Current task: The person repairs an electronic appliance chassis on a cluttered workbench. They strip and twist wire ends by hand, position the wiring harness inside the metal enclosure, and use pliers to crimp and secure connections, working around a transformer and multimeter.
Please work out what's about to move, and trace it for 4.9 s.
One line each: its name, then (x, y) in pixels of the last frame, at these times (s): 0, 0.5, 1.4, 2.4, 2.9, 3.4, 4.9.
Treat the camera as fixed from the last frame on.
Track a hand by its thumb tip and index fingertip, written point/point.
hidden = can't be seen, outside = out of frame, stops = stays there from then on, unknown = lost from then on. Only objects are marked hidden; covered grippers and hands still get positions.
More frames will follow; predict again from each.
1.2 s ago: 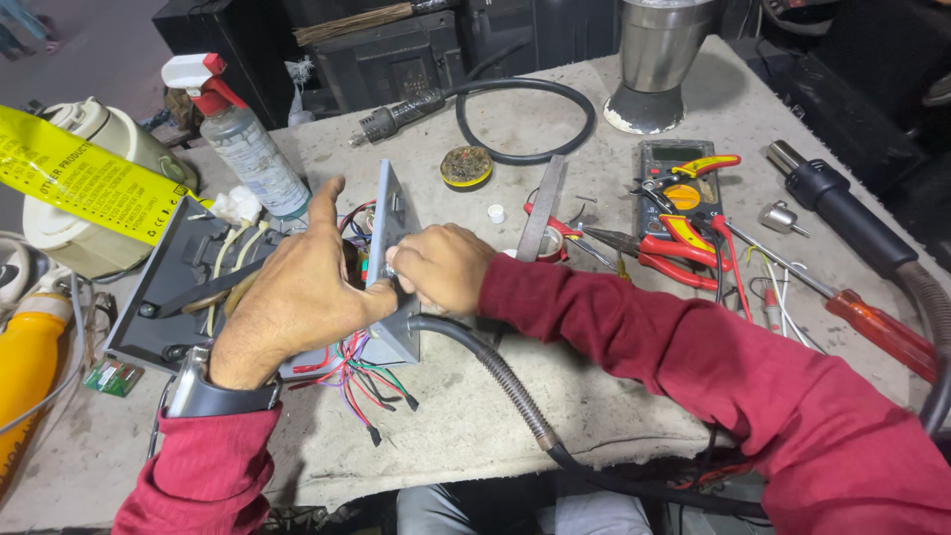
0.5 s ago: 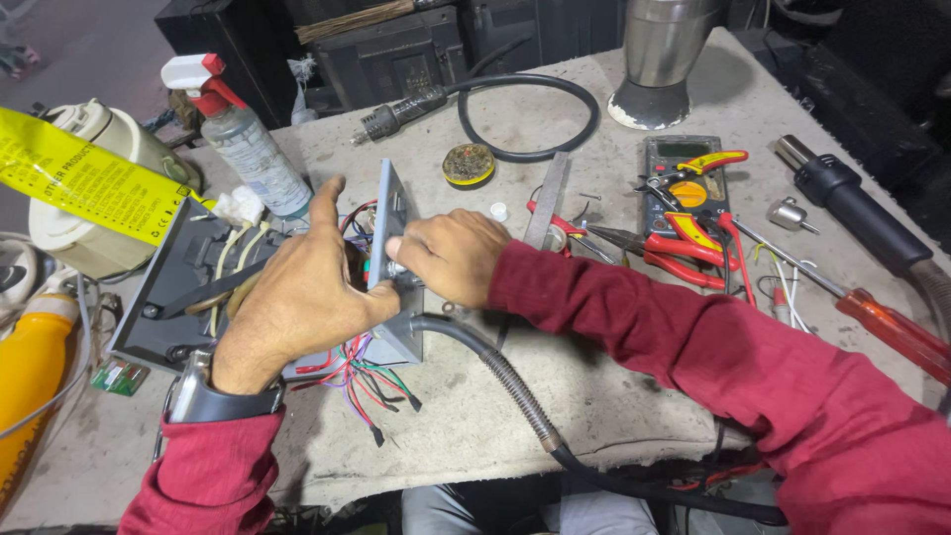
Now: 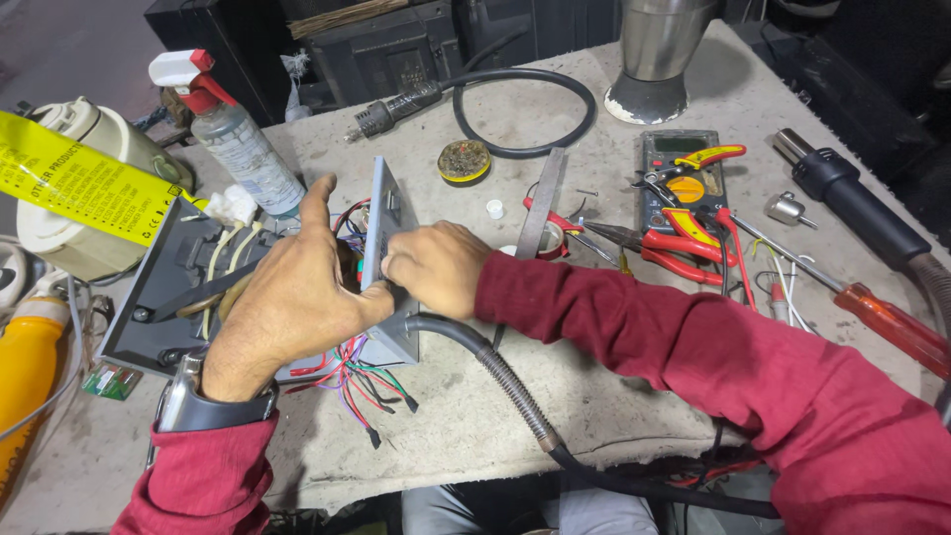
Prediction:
open grey metal appliance chassis with wiring: (263, 282) (261, 284) (255, 287) (255, 295) (219, 317) (204, 339) (213, 323)
red-handled long-nose pliers: (651, 245) (651, 245) (651, 245) (651, 245) (645, 234) (729, 121) (676, 382)
left hand: (380, 297)/(308, 178) (384, 292)/(310, 176) (390, 284)/(315, 176) (400, 313)/(345, 309) (364, 361)/(331, 366) (248, 377)/(257, 369) (330, 368)/(334, 327)
right hand: (390, 266)/(408, 278) (397, 274)/(413, 273) (397, 276)/(414, 276) (688, 230)/(708, 221) (657, 249)/(681, 225) (735, 140)/(723, 146) (642, 372)/(667, 356)

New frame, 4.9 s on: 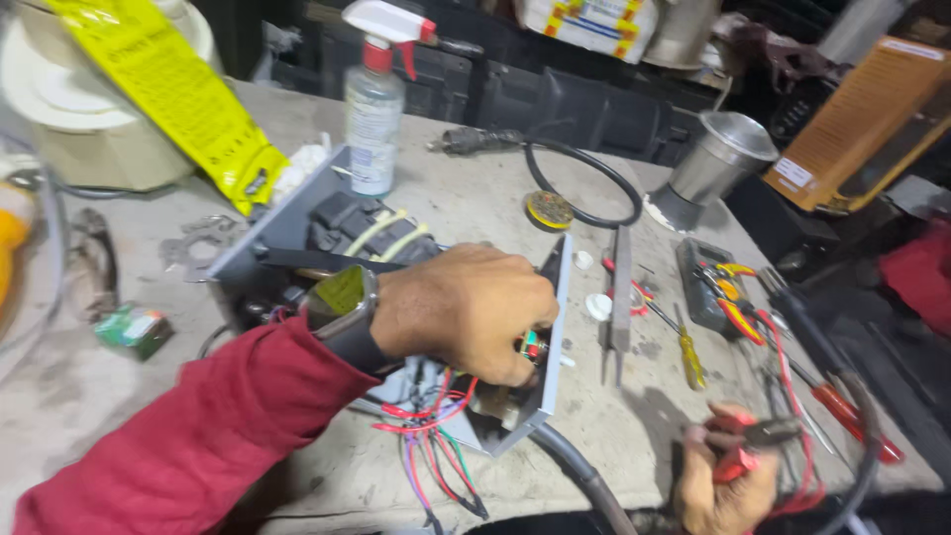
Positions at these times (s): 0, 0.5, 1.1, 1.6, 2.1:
red-handled long-nose pliers: (746, 440) (744, 441) (632, 394) (620, 389) (622, 393)
left hand: (523, 374)/(515, 334) (523, 380)/(510, 337) (511, 378)/(501, 355) (514, 376)/(503, 362) (515, 379)/(508, 359)
right hand: (696, 429)/(726, 419) (700, 424)/(728, 422) (652, 433)/(661, 401) (635, 422)/(649, 396) (643, 424)/(652, 400)

